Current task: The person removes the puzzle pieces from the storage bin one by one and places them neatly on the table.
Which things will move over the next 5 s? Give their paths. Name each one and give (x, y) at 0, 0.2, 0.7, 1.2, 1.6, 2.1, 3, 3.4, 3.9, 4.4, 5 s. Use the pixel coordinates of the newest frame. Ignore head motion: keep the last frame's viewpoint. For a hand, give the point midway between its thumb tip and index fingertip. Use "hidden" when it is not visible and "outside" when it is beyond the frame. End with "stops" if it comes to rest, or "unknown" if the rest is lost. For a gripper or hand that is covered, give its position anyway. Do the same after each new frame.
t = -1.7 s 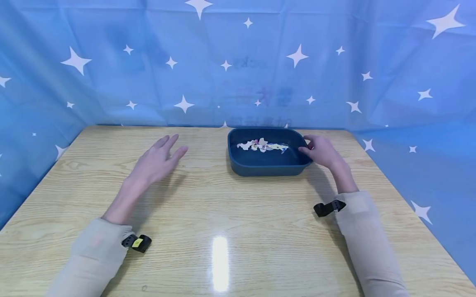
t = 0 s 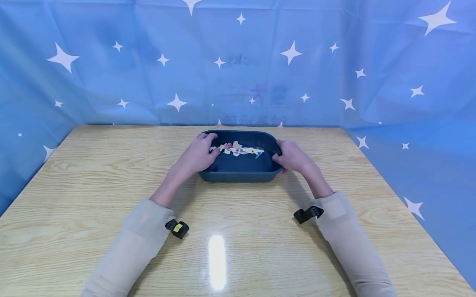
red and blue puzzle piece: hidden hidden hidden hidden hidden hidden hidden hidden hidden (222, 144) (197, 139)
left hand: (225, 141) (224, 141) (224, 147) (222, 154) (220, 157) (219, 157) (228, 159) (232, 156) (236, 145) (226, 138) (202, 131)

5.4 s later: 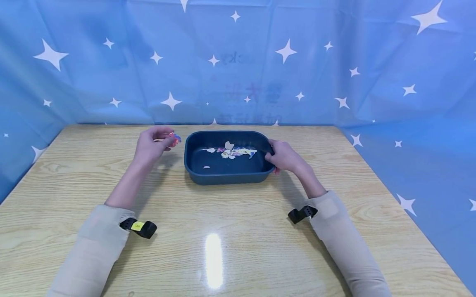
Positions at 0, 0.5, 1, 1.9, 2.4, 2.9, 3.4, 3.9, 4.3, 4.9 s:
red and blue puzzle piece: (175, 139) (175, 155) stops
small pale pink puzzle piece: (207, 167) (207, 167) (207, 167) (207, 167) (207, 167) (212, 166) (216, 164) (218, 161) (219, 159) (221, 156)
left hand: (179, 134) (179, 152) (176, 154) (193, 140) (217, 152) (221, 162) (226, 157) (225, 165) (225, 165) (229, 156)

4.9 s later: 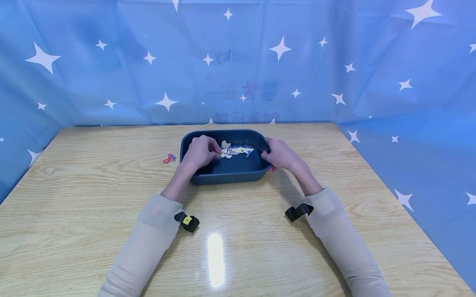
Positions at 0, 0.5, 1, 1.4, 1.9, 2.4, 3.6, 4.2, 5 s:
small pale pink puzzle piece: (217, 155) (219, 147) (192, 139) (170, 145) (160, 158) (161, 157) hidden hidden (164, 157)
left hand: (226, 156) (225, 147) (198, 139) (176, 146) (165, 157) (164, 159) (178, 137) (208, 139) (218, 144)

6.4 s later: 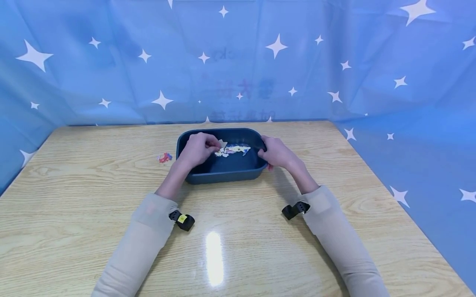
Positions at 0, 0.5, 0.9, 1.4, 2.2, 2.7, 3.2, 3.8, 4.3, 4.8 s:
light green puzzle piece: (220, 145) (223, 142) (203, 140) (169, 147) (153, 157) stops
left hand: (225, 148) (229, 138) (211, 136) (178, 139) (156, 156) (154, 156) (159, 147) (175, 135) (198, 136) (217, 138)

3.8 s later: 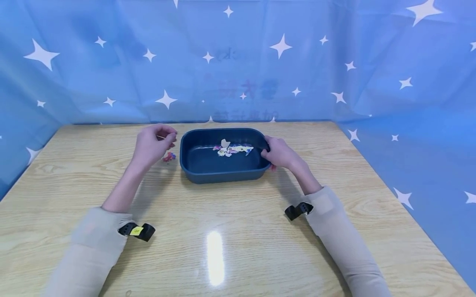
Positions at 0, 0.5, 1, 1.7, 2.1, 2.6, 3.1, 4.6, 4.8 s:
left hand: (179, 134) (201, 135) (221, 138) (230, 148) (230, 154) (231, 158) (233, 153) (233, 146) (229, 145)

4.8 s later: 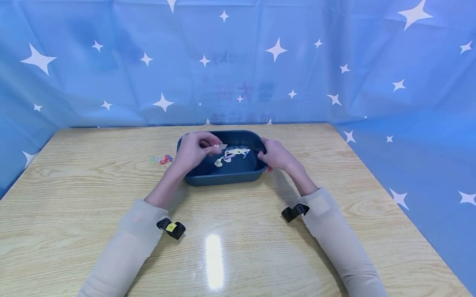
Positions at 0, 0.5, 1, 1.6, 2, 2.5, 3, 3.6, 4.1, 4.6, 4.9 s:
pink and purple puzzle piece: (216, 147) (194, 144) (158, 147) (143, 154) (145, 159) stops
left hand: (226, 147) (203, 144) (166, 146) (149, 155) (151, 159) (151, 160) (155, 150) (181, 141) (210, 142) (228, 150) (226, 160)

